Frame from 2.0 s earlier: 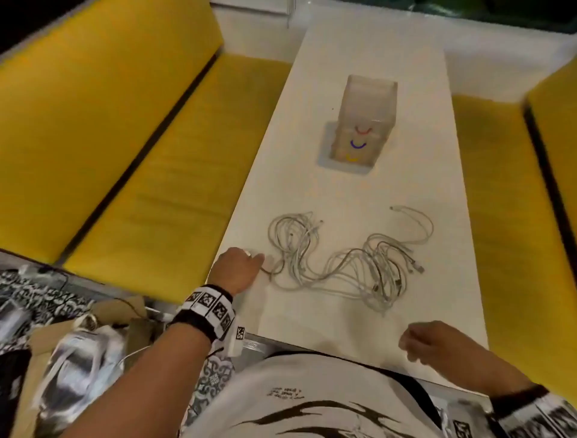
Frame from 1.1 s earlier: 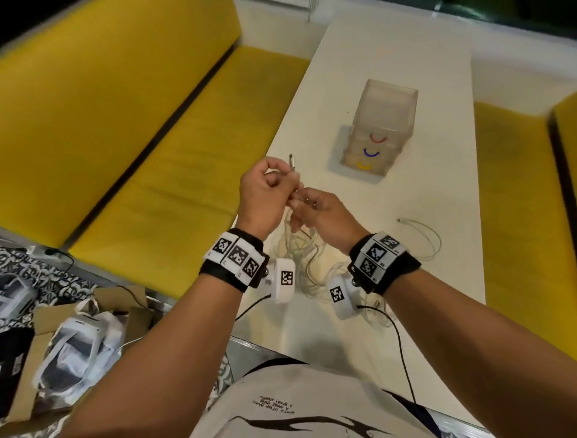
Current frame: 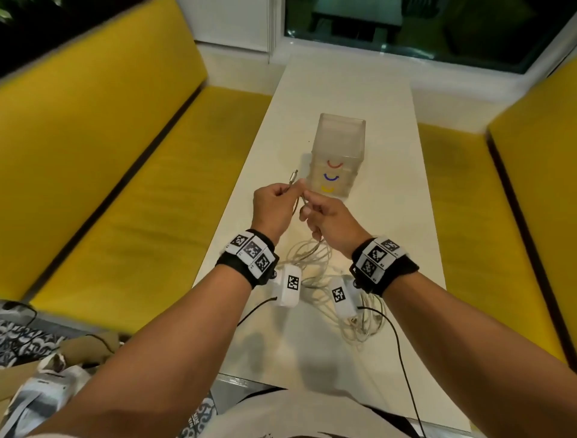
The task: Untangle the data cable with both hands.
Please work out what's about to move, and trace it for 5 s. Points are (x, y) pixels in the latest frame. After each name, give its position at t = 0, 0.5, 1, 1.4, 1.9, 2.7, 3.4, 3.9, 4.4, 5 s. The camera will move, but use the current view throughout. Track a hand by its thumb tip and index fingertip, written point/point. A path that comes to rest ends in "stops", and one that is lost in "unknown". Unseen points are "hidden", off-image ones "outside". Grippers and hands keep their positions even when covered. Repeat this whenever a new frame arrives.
tangled white data cables: (316, 266) (318, 287) (319, 265) (319, 290) (324, 268) (325, 301) (323, 287) (324, 286) (335, 291) (308, 287)
left hand: (301, 180)/(295, 201) (264, 152)/(268, 153) (313, 200)/(306, 220) (289, 146)/(298, 153) (320, 191)/(307, 213) (271, 130)/(276, 142) (327, 190)/(329, 208) (296, 158)/(290, 186) (276, 192)/(287, 195) (277, 214)/(294, 216)
right hand: (307, 208)/(295, 190) (304, 238)/(303, 258) (309, 214)/(304, 226) (308, 254)/(301, 259) (326, 207)/(316, 228) (315, 261)/(312, 276) (318, 243)/(311, 249) (343, 225)/(331, 242) (419, 219)/(447, 205) (294, 248)/(310, 254)

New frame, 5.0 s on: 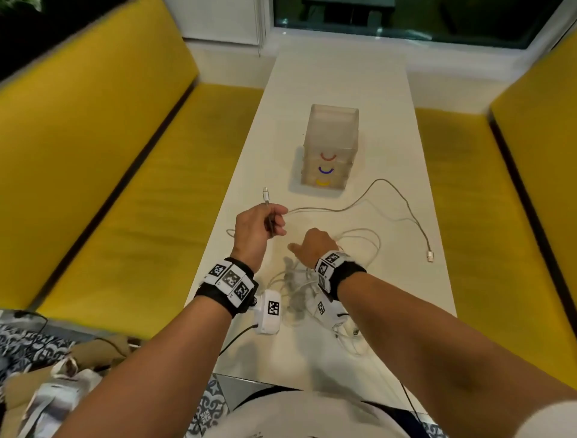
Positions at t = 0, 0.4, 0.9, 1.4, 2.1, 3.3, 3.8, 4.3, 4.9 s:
tangled white data cables: (305, 284) (308, 283) (315, 270) (313, 263) (317, 272) (327, 276) (321, 283) (320, 267) (311, 269)
left hand: (268, 212)/(286, 213) (267, 216)/(282, 218) (282, 210)/(298, 211) (299, 202)/(312, 199) (284, 174)/(297, 181) (334, 180)/(322, 196) (273, 113)/(278, 127) (319, 186)/(306, 201) (288, 166)/(287, 182)
right hand: (290, 245)/(306, 250) (304, 240)/(305, 242) (329, 217)/(324, 195) (327, 209)/(327, 198) (313, 226)/(314, 233) (323, 220)/(320, 229) (319, 252)/(316, 267) (323, 212)/(313, 224) (308, 254)/(310, 265)

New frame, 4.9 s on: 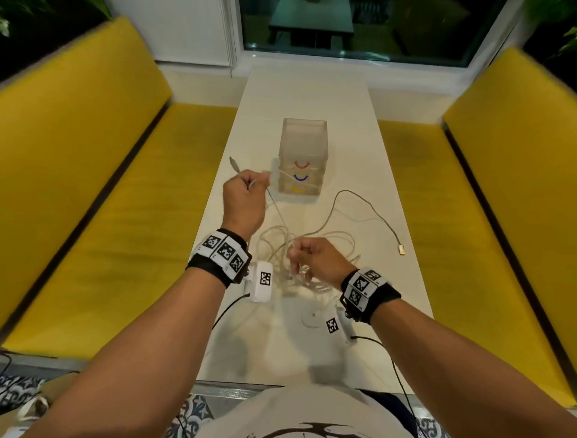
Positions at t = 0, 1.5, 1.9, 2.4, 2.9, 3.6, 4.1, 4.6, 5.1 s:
tangled white data cables: (293, 266) (297, 265) (300, 270) (300, 275) (294, 273) (294, 270) (305, 259) (308, 259) (308, 266)
left hand: (265, 172)/(266, 187) (276, 193)/(274, 208) (296, 200)/(286, 215) (244, 189)/(244, 195) (227, 170)/(229, 173) (244, 186)/(248, 196) (296, 193)/(297, 203) (292, 191)/(296, 202) (265, 170)/(274, 179)
right hand: (290, 253)/(292, 263) (307, 232)/(300, 236) (298, 233)/(295, 237) (377, 211)/(382, 218) (310, 302)/(316, 307) (321, 295)/(319, 297) (300, 194)/(297, 190) (307, 210)/(302, 196) (298, 215)/(299, 225)

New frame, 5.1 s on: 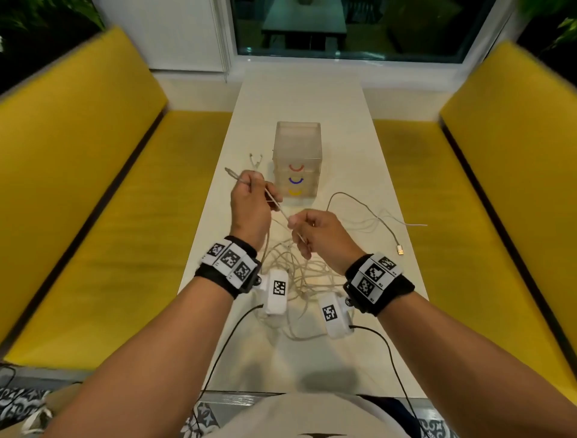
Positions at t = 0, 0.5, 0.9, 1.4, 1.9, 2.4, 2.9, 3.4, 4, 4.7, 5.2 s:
tangled white data cables: (302, 271) (294, 268) (298, 268) (292, 273) (294, 266) (296, 274) (302, 272) (300, 287) (303, 274) (302, 274) (307, 267)
left hand: (256, 176)/(265, 184) (229, 154)/(233, 171) (289, 189)/(287, 209) (251, 158)/(257, 171) (268, 174)/(263, 193) (296, 202)/(285, 219) (252, 153)/(253, 170) (307, 223)/(296, 237) (232, 157)/(234, 172) (275, 188)/(282, 208) (229, 185)/(228, 186)
right hand: (291, 219)/(292, 229) (314, 245)/(309, 256) (286, 217)/(292, 231) (294, 258)/(300, 277) (314, 238)/(305, 251) (297, 239)/(297, 252) (305, 284)/(303, 293) (295, 251)/(291, 253) (322, 286)/(324, 296) (314, 226)/(315, 231) (369, 221)/(372, 209)

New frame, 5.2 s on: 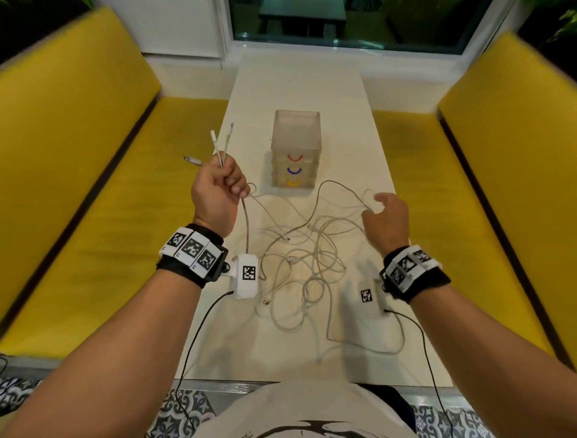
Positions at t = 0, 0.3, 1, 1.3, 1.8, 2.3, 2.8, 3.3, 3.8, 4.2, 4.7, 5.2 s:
tangled white data cables: (307, 257) (308, 240) (305, 249) (305, 251) (301, 251) (306, 246) (305, 244) (311, 245) (313, 251) (307, 246) (317, 248) (308, 232)
left hand: (228, 174)/(227, 174) (236, 182)/(232, 180) (239, 187)/(235, 185) (241, 180)/(238, 187) (251, 196)/(247, 202) (290, 176)/(302, 194) (225, 126)/(241, 148) (242, 134)/(243, 160) (285, 152)/(291, 168) (201, 108)/(209, 124) (244, 154)/(239, 166) (254, 185)/(257, 187)
right hand: (368, 212)/(372, 200) (288, 270)/(279, 269) (307, 281)/(303, 278) (306, 290)/(310, 285) (316, 247)/(316, 254) (295, 198)/(300, 203) (304, 238)/(312, 247) (344, 188)/(329, 206) (303, 189)/(303, 208) (336, 231)/(335, 248) (373, 200)/(386, 199) (302, 261)/(296, 253)

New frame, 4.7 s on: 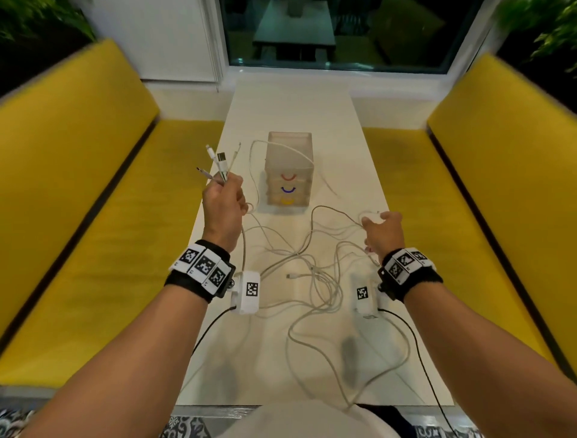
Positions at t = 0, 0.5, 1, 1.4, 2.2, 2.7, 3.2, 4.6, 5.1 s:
tangled white data cables: (311, 266) (301, 252) (290, 255) (294, 254) (295, 248) (305, 245) (303, 259) (320, 263) (310, 260)
left hand: (237, 178)/(233, 190) (247, 207)/(250, 210) (246, 207)/(249, 215) (272, 192)/(284, 202) (200, 141)/(215, 164) (277, 168)/(274, 183) (276, 171)/(277, 181) (273, 230)/(271, 235) (274, 208)/(282, 222)
right hand: (365, 217)/(377, 216) (298, 280)/(292, 271) (303, 243)/(300, 241) (283, 206)/(276, 192) (307, 252)/(315, 260) (304, 176)/(301, 184) (293, 205)/(291, 214) (357, 327)/(359, 318) (318, 222)/(310, 217)

